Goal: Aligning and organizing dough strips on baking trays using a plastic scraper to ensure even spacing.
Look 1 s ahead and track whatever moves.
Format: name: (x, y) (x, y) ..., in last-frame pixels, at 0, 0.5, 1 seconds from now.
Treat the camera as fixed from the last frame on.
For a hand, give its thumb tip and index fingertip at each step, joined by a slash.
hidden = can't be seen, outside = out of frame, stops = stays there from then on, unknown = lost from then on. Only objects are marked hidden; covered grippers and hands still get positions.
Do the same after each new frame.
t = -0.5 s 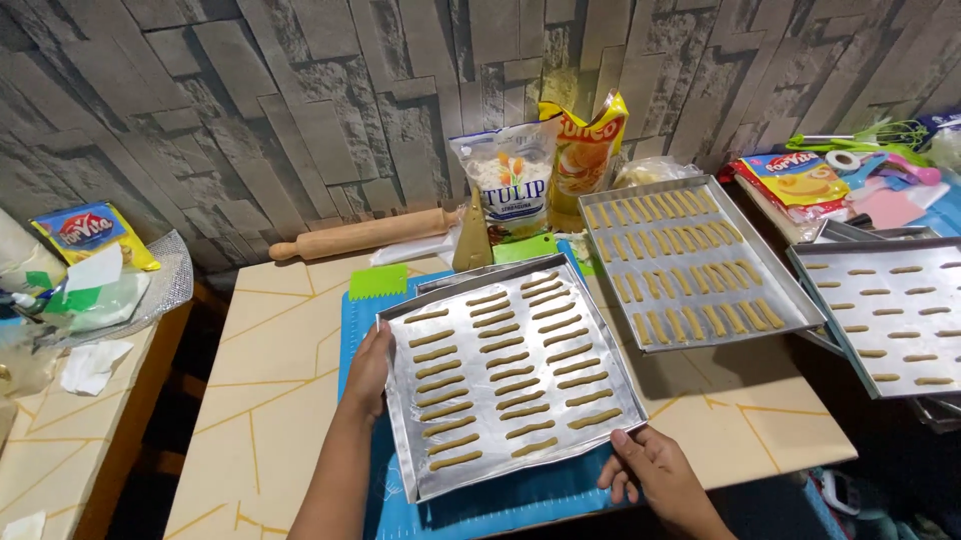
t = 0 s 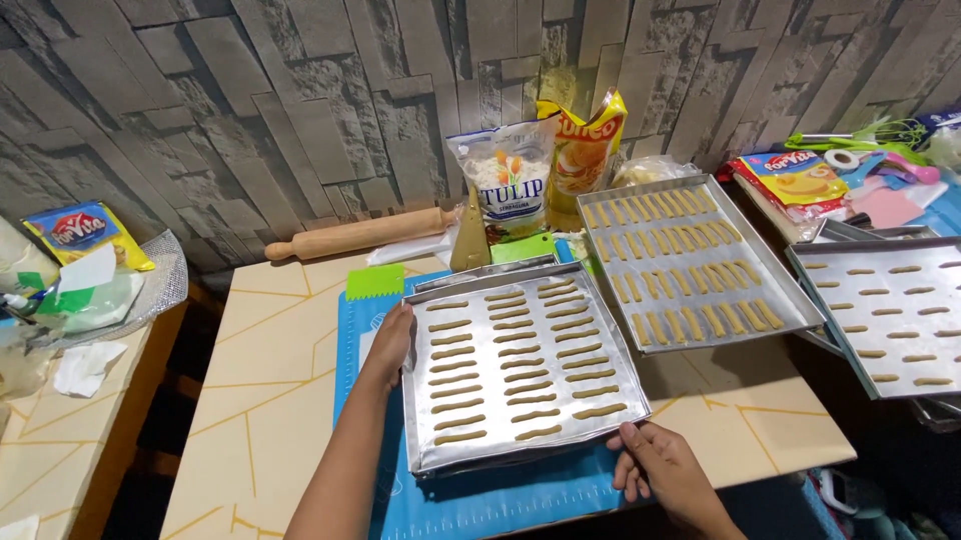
left hand: (405, 304)/(408, 301) (363, 312)/(365, 302) (314, 331)/(298, 329)
right hand: (623, 425)/(609, 449) (608, 460)/(612, 464) (637, 400)/(617, 384)

